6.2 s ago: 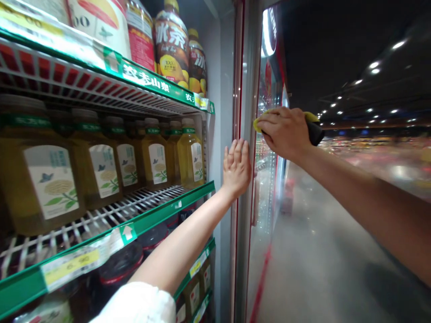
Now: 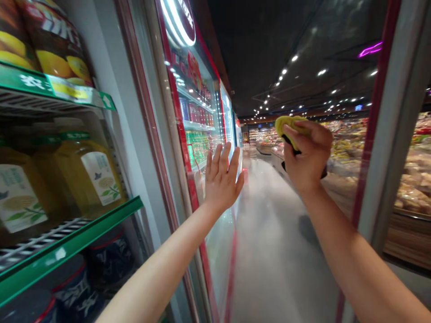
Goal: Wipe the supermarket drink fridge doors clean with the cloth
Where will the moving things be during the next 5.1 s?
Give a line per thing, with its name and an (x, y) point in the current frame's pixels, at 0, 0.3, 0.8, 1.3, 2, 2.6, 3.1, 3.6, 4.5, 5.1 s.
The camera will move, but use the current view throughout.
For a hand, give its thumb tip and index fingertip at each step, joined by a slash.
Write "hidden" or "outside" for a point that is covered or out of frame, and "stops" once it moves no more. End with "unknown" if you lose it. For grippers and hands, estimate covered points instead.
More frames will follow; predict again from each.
yellow and black cleaning cloth: (298, 139) (272, 162) (250, 162) (224, 162) (212, 191) (215, 188) (243, 179) (276, 185) (290, 189) (328, 167)
left hand: (243, 173)/(240, 148) (229, 180)/(227, 157) (207, 190)/(199, 169) (196, 203)/(191, 182) (183, 217)/(181, 197) (181, 220)/(183, 197) (196, 214)/(199, 192) (220, 205)/(222, 186) (252, 205)/(257, 186) (288, 205)/(296, 182)
right hand: (282, 145)/(278, 132) (262, 168)/(251, 154) (238, 169)/(224, 157) (212, 176)/(199, 166) (194, 201)/(183, 198) (201, 204)/(193, 198) (229, 190)/(218, 180) (266, 191)/(254, 178) (290, 194)/(282, 174) (326, 183)/(318, 160)

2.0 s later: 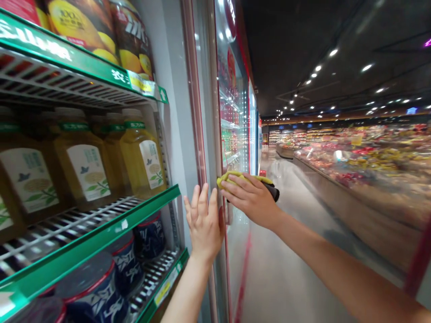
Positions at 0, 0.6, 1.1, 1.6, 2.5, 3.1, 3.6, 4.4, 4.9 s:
yellow and black cleaning cloth: (248, 185) (252, 182) (284, 176) (324, 186) (340, 193) (391, 173) (413, 183) (426, 228) (411, 220)
left hand: (218, 207)/(218, 187) (216, 209)/(220, 188) (231, 206)/(236, 185) (254, 200)/(260, 181) (290, 205)/(300, 185) (334, 210)/(350, 185) (338, 225)/(351, 195) (341, 246)/(350, 212) (306, 242)/(306, 212)
right hand: (230, 193)/(219, 188) (237, 197)/(229, 189) (267, 186)/(256, 175) (309, 192)/(298, 176) (338, 199)/(331, 175) (386, 191)/(379, 163) (408, 203)/(396, 179) (422, 243)/(413, 214) (403, 238)/(395, 209)

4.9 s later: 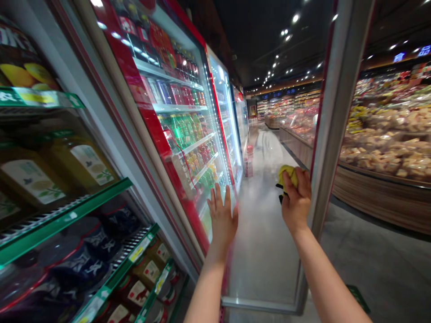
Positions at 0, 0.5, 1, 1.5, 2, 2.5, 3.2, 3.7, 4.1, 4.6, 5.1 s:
yellow and black cleaning cloth: (290, 180) (269, 178) (245, 179) (222, 183) (216, 191) (213, 205) (194, 200) (188, 203) (182, 191) (195, 206) (196, 200)
left hand: (232, 207)/(228, 186) (222, 207)/(221, 187) (209, 212)/(206, 192) (200, 220)/(203, 198) (202, 222)/(205, 200) (184, 223)/(175, 202) (173, 225)/(164, 205) (171, 225)/(162, 207) (169, 224)/(159, 207) (171, 232)/(164, 214) (178, 237)/(169, 217)
right hand: (288, 193)/(279, 174) (266, 188)/(254, 173) (241, 185)/(230, 173) (222, 190)/(212, 179) (217, 197)/(206, 186) (200, 210)/(191, 202) (183, 207)/(175, 205) (173, 211)/(165, 210) (169, 201)/(158, 200) (184, 217)/(175, 218) (185, 211)/(177, 207)

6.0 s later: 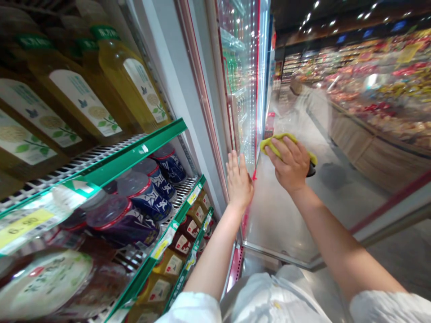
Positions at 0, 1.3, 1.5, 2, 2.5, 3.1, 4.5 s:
yellow and black cleaning cloth: (288, 151) (379, 147) (358, 175) (382, 163) (422, 174) (405, 173) (316, 173)
left hand: (243, 176)/(242, 153) (295, 174)/(314, 153) (311, 174)/(333, 153) (325, 172)/(352, 153) (338, 175)/(361, 157) (338, 172)/(360, 154) (270, 189)/(276, 170)
right hand: (271, 160)/(261, 153) (360, 164)/(356, 145) (359, 185)/(363, 162) (372, 178)/(391, 153) (405, 171)/(393, 160) (409, 183)/(395, 168) (315, 179)/(306, 168)

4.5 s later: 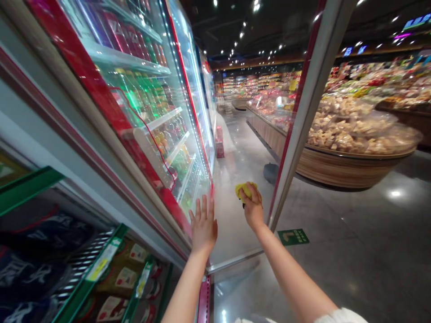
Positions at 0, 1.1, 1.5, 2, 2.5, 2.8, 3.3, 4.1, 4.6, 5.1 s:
yellow and black cleaning cloth: (246, 192) (219, 195) (208, 207) (195, 215) (194, 216) (197, 225) (196, 227) (196, 222) (194, 217) (219, 218)
left hand: (211, 219)/(212, 199) (193, 260)/(192, 233) (186, 260)/(184, 233) (176, 261)/(172, 237) (171, 259)/(168, 235) (173, 260)/(170, 237) (173, 267)/(170, 243) (176, 267)/(176, 241) (175, 256)/(168, 237) (193, 221)/(190, 212)
right hand: (247, 197)/(238, 189) (213, 201)/(204, 194) (197, 215)/(187, 210) (184, 227)/(172, 223) (181, 231)/(171, 224) (186, 237)/(174, 234) (185, 236)/(171, 231) (185, 235)/(173, 233) (185, 230)/(175, 229) (210, 222)/(200, 220)

